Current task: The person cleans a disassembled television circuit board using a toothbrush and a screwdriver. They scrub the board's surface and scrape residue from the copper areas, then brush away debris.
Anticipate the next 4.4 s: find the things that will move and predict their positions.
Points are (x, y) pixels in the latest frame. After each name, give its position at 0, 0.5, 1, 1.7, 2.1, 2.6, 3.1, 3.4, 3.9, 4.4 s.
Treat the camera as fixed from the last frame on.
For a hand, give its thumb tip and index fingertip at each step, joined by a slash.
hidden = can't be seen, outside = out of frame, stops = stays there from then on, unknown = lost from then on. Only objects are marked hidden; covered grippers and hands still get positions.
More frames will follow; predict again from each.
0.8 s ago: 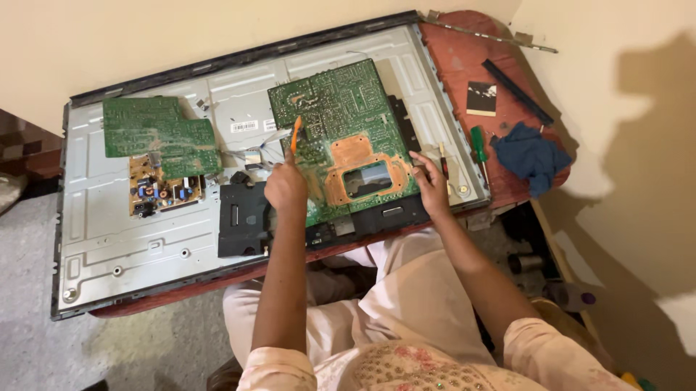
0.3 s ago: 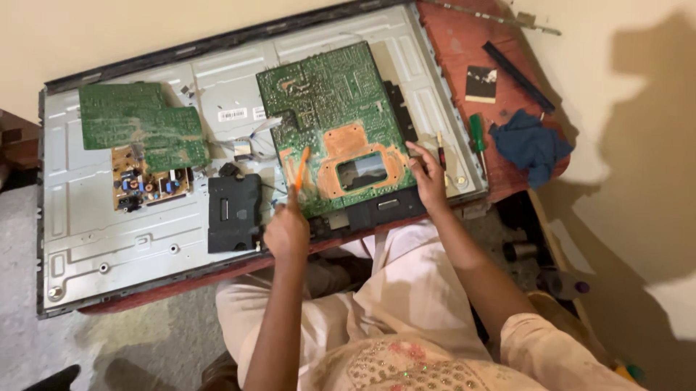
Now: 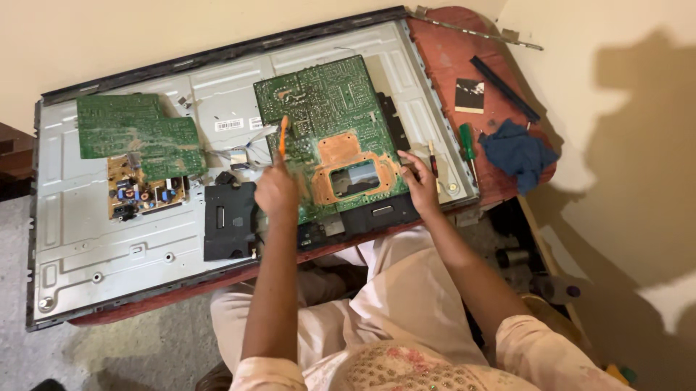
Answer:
orange toothbrush: (283, 139) (329, 169) (366, 157) (333, 134) (333, 131) (336, 117) (272, 108) (314, 99) (290, 101) (302, 146)
left hand: (290, 169)/(276, 154) (320, 190)/(318, 193) (351, 189)/(350, 172) (325, 170)/(321, 147) (321, 164)/(321, 142) (333, 141)/(328, 137) (271, 134)/(269, 130) (313, 127)/(311, 133) (287, 126)/(283, 112) (309, 173)/(298, 162)

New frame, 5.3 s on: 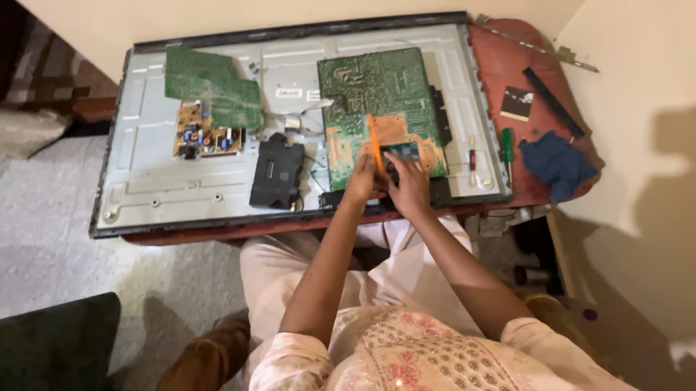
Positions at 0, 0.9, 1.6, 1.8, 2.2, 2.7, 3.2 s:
orange toothbrush: (375, 146) (371, 151) (293, 209) (298, 186) (309, 169) (306, 159) (300, 168)
left hand: (371, 161)/(375, 157) (330, 197)/(324, 174) (342, 195)/(340, 169) (345, 195)/(342, 169) (348, 198)/(342, 173) stops
right hand: (386, 176)/(388, 154) (386, 171)/(383, 149) (319, 212)/(306, 205) (325, 194)/(312, 185) (338, 195)/(323, 171) (329, 175)/(313, 161) (327, 185)/(315, 172)

